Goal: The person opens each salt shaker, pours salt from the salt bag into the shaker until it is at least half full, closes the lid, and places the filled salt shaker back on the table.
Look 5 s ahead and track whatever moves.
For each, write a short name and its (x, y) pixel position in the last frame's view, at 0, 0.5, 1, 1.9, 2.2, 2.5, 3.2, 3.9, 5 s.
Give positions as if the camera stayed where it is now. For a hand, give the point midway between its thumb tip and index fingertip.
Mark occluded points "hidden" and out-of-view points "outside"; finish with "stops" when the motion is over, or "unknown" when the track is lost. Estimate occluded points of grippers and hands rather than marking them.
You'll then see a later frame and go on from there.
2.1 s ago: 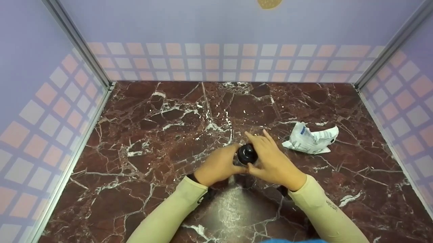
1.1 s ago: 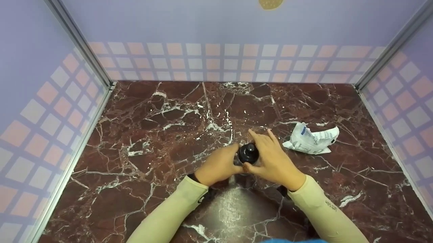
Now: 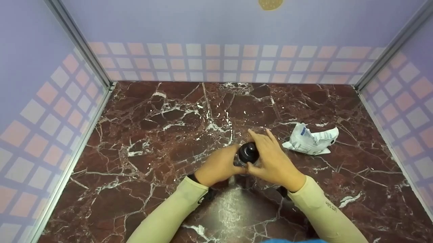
clear glass shaker jar: (242, 162) (239, 166) (241, 168) (241, 167) (239, 166) (242, 164) (247, 157) (255, 159) (255, 163)
black shaker lid: (248, 153) (275, 146) (312, 165) (316, 171) stops
white printed salt bag: (311, 140) (311, 140) (311, 140) (311, 140) (311, 140) (311, 140) (303, 140) (302, 141) (291, 145)
right hand: (246, 143) (272, 139) (306, 161) (315, 162) (328, 141) (307, 133) (304, 131) (301, 130) (290, 134)

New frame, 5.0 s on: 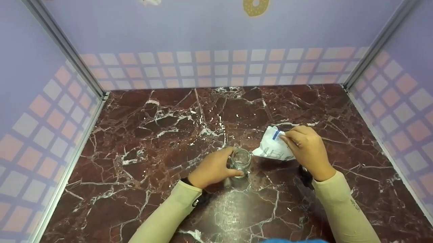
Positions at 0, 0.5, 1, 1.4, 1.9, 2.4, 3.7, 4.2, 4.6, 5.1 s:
clear glass shaker jar: (239, 163) (241, 164) (251, 193) stops
white printed salt bag: (278, 145) (277, 146) (277, 149) (277, 150) (276, 168) (269, 177) (267, 175) (275, 163) (276, 155) (282, 141)
left hand: (239, 161) (239, 160) (237, 151) (251, 139) (274, 143) (268, 151) (269, 155) (270, 147) (267, 145) (259, 143)
right hand: (280, 134) (279, 134) (277, 136) (277, 136) (274, 147) (270, 156) (269, 156) (285, 158) (288, 153) (301, 133)

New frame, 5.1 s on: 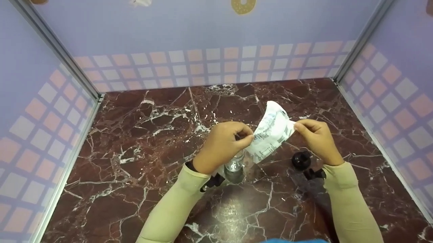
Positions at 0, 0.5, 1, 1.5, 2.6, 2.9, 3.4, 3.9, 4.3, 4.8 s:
left hand: (250, 135) (244, 141) (243, 143) (242, 143) (238, 144) stops

